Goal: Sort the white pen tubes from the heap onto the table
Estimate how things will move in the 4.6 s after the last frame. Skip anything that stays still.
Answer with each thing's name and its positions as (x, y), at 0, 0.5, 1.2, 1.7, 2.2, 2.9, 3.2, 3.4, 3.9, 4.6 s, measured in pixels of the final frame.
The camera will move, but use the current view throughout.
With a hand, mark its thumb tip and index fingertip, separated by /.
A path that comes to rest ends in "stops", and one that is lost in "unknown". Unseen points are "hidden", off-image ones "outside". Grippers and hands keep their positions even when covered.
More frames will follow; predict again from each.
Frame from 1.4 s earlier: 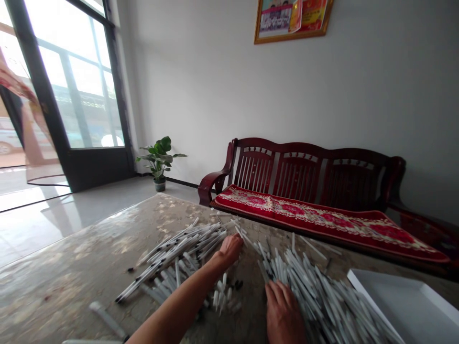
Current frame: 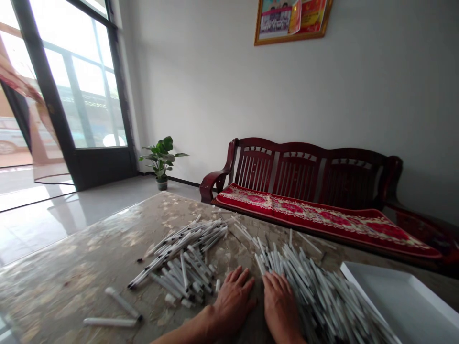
pile of small pen caps: (228, 293) (239, 306) stops
left hand: (254, 304)/(257, 280) (232, 286)/(240, 283) (210, 277)/(223, 272) (230, 272)/(228, 274) (251, 284)/(252, 284) (248, 279)/(251, 278) (250, 283)/(253, 280) (250, 282)/(252, 279) (248, 284)/(252, 284) (248, 285)/(247, 287)
right hand: (272, 289)/(261, 277) (271, 284)/(263, 275) (247, 294)/(239, 280) (252, 275)/(246, 272) (264, 275)/(265, 295) (262, 276)/(261, 289) (262, 276)/(262, 290) (264, 275)/(260, 283) (263, 279)/(261, 284) (263, 280)/(261, 288)

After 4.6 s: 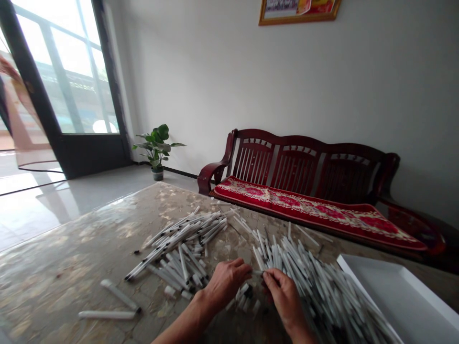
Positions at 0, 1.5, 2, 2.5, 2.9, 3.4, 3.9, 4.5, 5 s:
white pen tube: (254, 272) (240, 255) (230, 242) (243, 262) (234, 262) (239, 263) hidden hidden hidden
thin black pen refill: hidden (265, 261) (279, 261) (284, 276) (289, 291) hidden hidden hidden hidden
left hand: (248, 276)/(247, 278) (239, 257)/(240, 255) (231, 245)/(231, 245) (241, 252)/(238, 250) (232, 247)/(229, 250) (238, 257)/(234, 244) (253, 256)/(258, 250) (261, 251)/(261, 248) (245, 288)/(246, 274)
right hand: (264, 272)/(261, 279) (285, 270)/(282, 271) (292, 269)/(290, 270) (258, 272)/(248, 286) (252, 282)/(248, 288) (289, 288)/(278, 272) (299, 293)/(286, 274) (300, 286)/(291, 281) (276, 277)/(269, 272)

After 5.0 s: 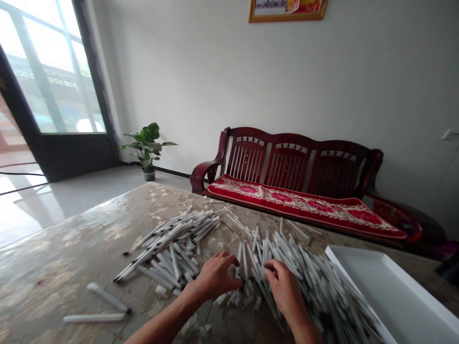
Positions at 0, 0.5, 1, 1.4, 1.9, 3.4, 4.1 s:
pile of small pen caps: (238, 298) (240, 303) (244, 304) (247, 300) hidden hidden hidden
left hand: (237, 282)/(238, 268) (249, 303)/(251, 275) (239, 308)/(245, 290) (231, 299)/(233, 269) (261, 333)/(258, 286) (224, 267)/(233, 257) (249, 258)/(255, 245)
right hand: (267, 270)/(261, 266) (258, 261)/(253, 257) (267, 256)/(261, 250) (293, 257)/(284, 251) (295, 257)/(286, 252) (249, 287)/(236, 276) (257, 234)/(252, 226)

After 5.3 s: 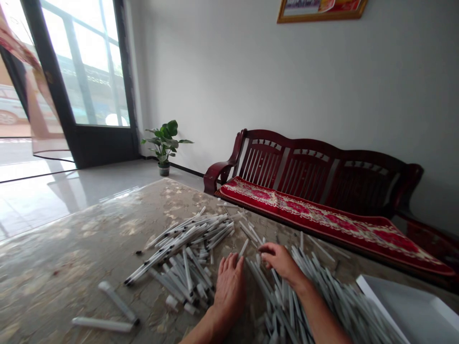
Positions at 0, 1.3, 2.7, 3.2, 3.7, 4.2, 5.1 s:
left hand: (235, 274)/(243, 259) (236, 271)/(241, 257) outside/(274, 316) (267, 294)/(268, 286) (277, 293)/(276, 282) (253, 335)/(259, 305) (276, 284)/(269, 266)
right hand: (266, 257)/(258, 250) (255, 250)/(252, 244) (280, 269)/(269, 265) (280, 264)/(274, 261) (302, 343)/(287, 323) (295, 333)/(273, 305) (322, 319)/(320, 294)

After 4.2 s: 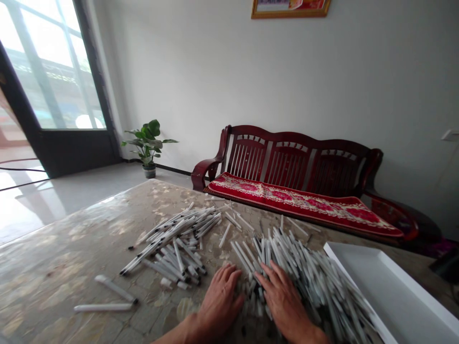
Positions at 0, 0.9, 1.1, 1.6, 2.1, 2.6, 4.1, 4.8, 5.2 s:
left hand: (238, 298)/(243, 276) (257, 258)/(252, 245) (263, 261)/(257, 247) (211, 260)/(214, 247) (220, 269)/(221, 253) (193, 265)/(201, 253) (253, 271)/(253, 269) stops
right hand: (272, 292)/(254, 274) (294, 279)/(293, 261) (292, 275)/(290, 258) (267, 285)/(262, 265) (245, 301)/(235, 285) (234, 319)/(226, 295) (265, 268)/(264, 278) (266, 266)/(263, 267) (266, 265)/(263, 270)

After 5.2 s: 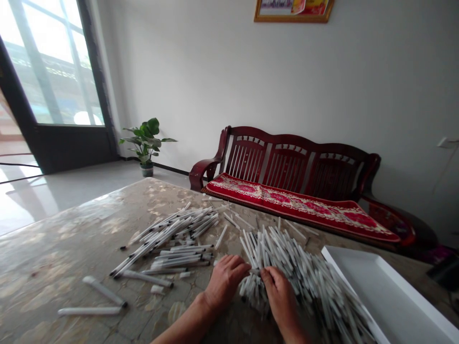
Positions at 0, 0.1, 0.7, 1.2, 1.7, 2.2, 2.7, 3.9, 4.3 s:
white pen tube: (254, 271) (254, 271) (254, 268) (256, 270) (240, 260) (245, 261) (244, 260) (258, 263) (273, 258)
thin black pen refill: hidden hidden hidden hidden hidden hidden hidden (239, 255) (238, 237)
left hand: (251, 273)/(250, 270) (251, 273)/(250, 270) (246, 276)/(252, 270) (248, 275)/(249, 275) (238, 249)/(236, 251) (246, 254)/(243, 252) (237, 247)/(232, 248) (232, 244)/(233, 250) (230, 245)/(230, 243)
right hand: (263, 268)/(260, 273) (262, 269)/(259, 275) (262, 269)/(259, 267) (264, 267)/(260, 270) (262, 276)/(256, 271) (257, 270)/(255, 291) (256, 276)/(254, 272) (273, 267)/(272, 266) (279, 267)/(278, 261)

